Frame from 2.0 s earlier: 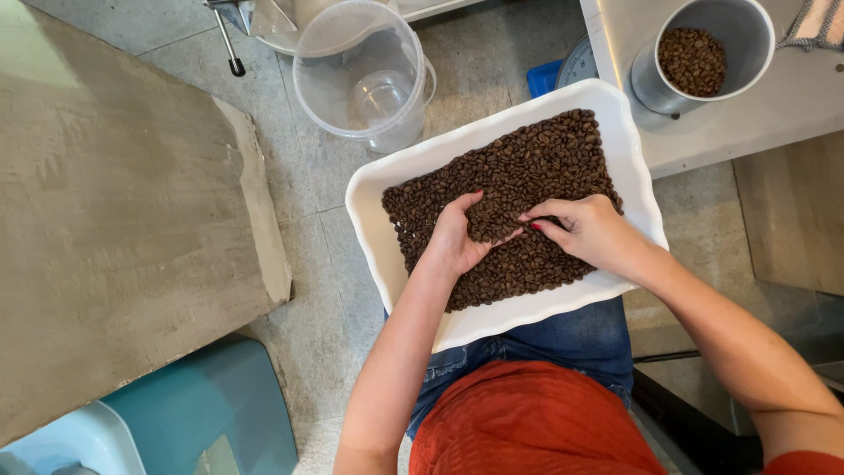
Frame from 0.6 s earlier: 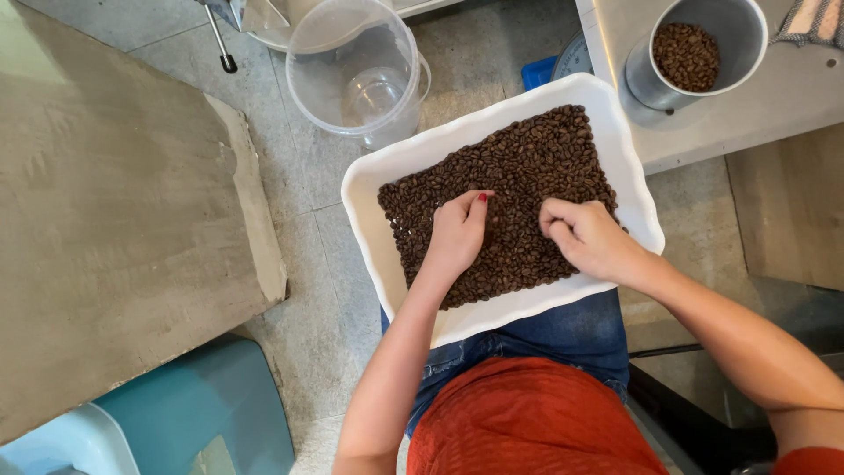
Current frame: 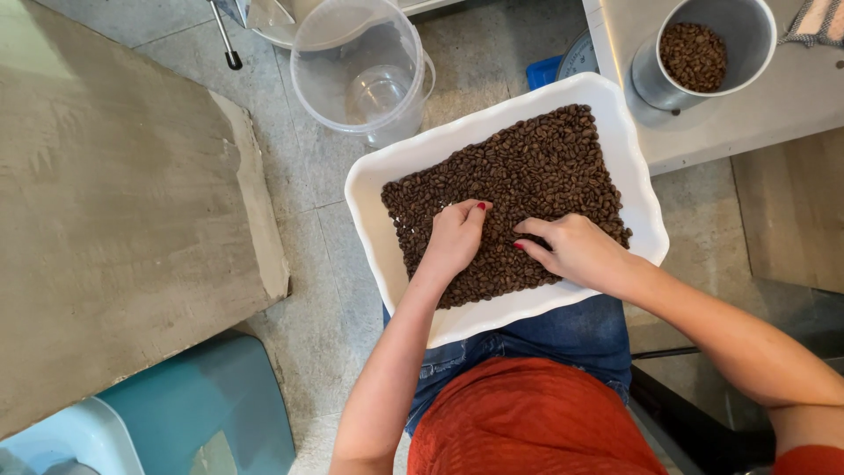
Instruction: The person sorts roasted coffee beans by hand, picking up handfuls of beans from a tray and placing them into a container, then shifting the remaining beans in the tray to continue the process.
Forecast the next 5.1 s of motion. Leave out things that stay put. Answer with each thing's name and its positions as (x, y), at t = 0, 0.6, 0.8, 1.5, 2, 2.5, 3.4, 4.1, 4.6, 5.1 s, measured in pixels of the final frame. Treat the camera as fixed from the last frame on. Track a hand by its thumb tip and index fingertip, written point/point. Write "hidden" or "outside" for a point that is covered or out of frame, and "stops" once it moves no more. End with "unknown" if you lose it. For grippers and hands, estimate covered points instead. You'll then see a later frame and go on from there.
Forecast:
left hand: (477, 209)/(493, 210) (495, 211)/(492, 215) (490, 209)/(486, 215) (490, 210)/(485, 214) (490, 210)/(483, 213) (487, 211)/(481, 213) (481, 209)/(480, 213) (488, 206)/(503, 208) (484, 208)/(496, 211) (489, 203)/(500, 206)
right hand: (528, 238)/(522, 234) (551, 229)/(548, 249) (524, 249)/(513, 250) (532, 241)/(521, 233) (533, 235)/(530, 231) (543, 214)/(545, 220) (564, 179)/(569, 199) (571, 203)/(561, 217) (533, 221)/(519, 217) (556, 210)/(542, 211)

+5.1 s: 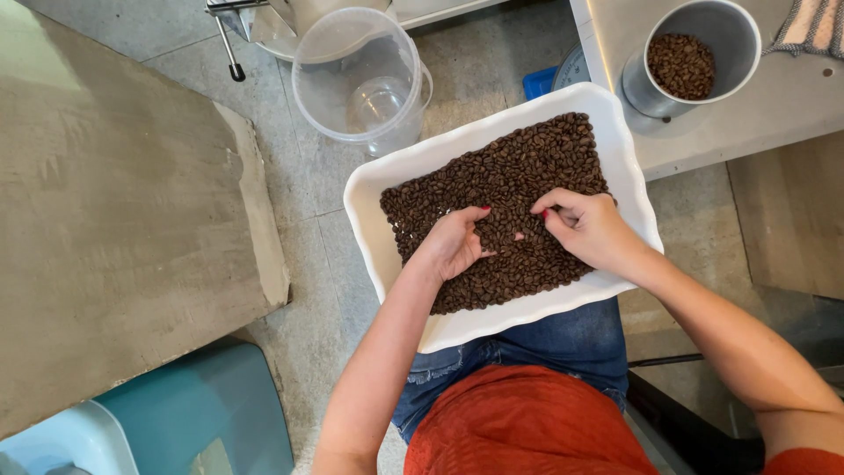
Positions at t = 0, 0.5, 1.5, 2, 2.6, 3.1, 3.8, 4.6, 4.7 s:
left hand: (487, 209)/(498, 212) (488, 213)/(496, 213) (487, 213)/(485, 213) (490, 213)/(486, 212) (453, 185)/(455, 171) (450, 190)/(460, 178) (452, 189)/(463, 180) stops
right hand: (552, 216)/(538, 216) (534, 226)/(523, 219) (531, 206)/(515, 204) (525, 202)/(514, 204) (546, 182)/(535, 198) (511, 192)/(500, 185) (534, 183)/(527, 202) (494, 213)/(487, 208) (492, 213)/(486, 208)

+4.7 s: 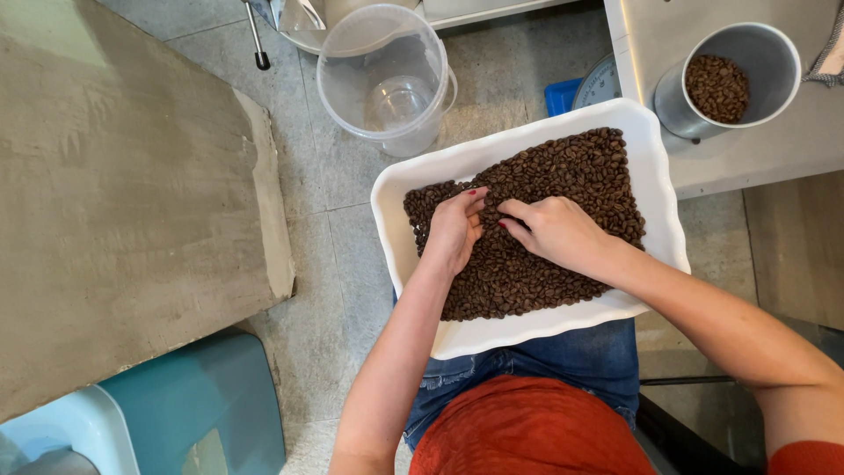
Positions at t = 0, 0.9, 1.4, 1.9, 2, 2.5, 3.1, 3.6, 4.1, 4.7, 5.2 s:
left hand: (474, 193)/(484, 186) (470, 196)/(481, 191) (474, 194)/(484, 188) (473, 196)/(485, 193) (474, 197)/(487, 193) (461, 194)/(471, 191) (462, 195)/(472, 193) (463, 195)/(472, 194) (464, 196)/(473, 194) (467, 254)/(452, 240) (500, 236)/(496, 237)
right hand: (512, 218)/(506, 212) (520, 207)/(518, 210) (512, 222)/(506, 220) (542, 194)/(532, 209) (545, 195)/(531, 209) (554, 226)/(537, 229) (538, 231)/(532, 226) (569, 222)/(565, 242) (549, 244)/(542, 242) (537, 247)/(535, 267) (552, 257)/(535, 260)

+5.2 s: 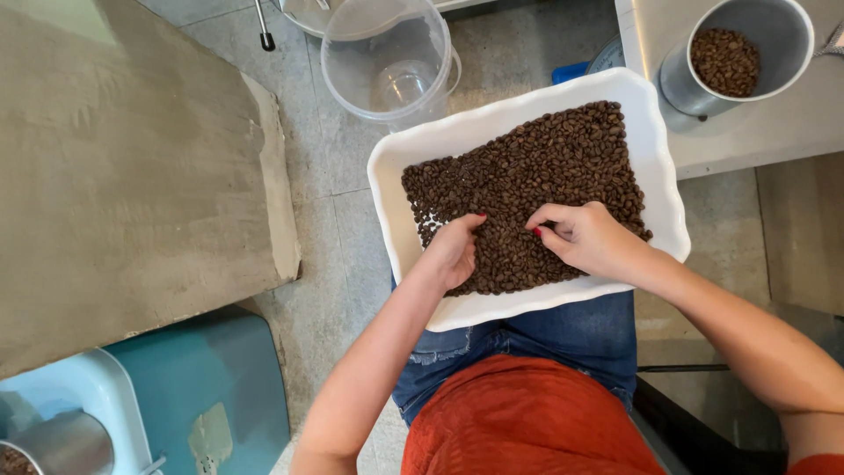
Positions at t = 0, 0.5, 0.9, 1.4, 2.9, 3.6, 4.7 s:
left hand: (497, 208)/(494, 212) (474, 220)/(495, 220) (489, 214)/(478, 215) (488, 218)/(481, 217) (487, 216)/(480, 215) (481, 215)/(485, 213) (480, 215)/(483, 213)
right hand: (548, 230)/(532, 233) (525, 250)/(515, 247) (551, 231)/(544, 250) (533, 257)/(524, 254) (546, 245)/(543, 266) (568, 203)/(553, 189) (555, 228)/(552, 249)

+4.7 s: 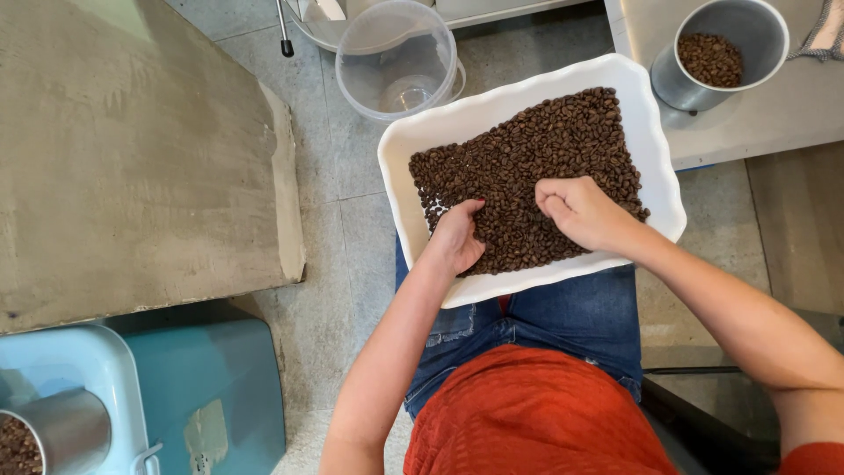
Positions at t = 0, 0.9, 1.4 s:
right hand: (555, 203)/(553, 223) (526, 226)/(520, 219) (524, 213)/(523, 219)

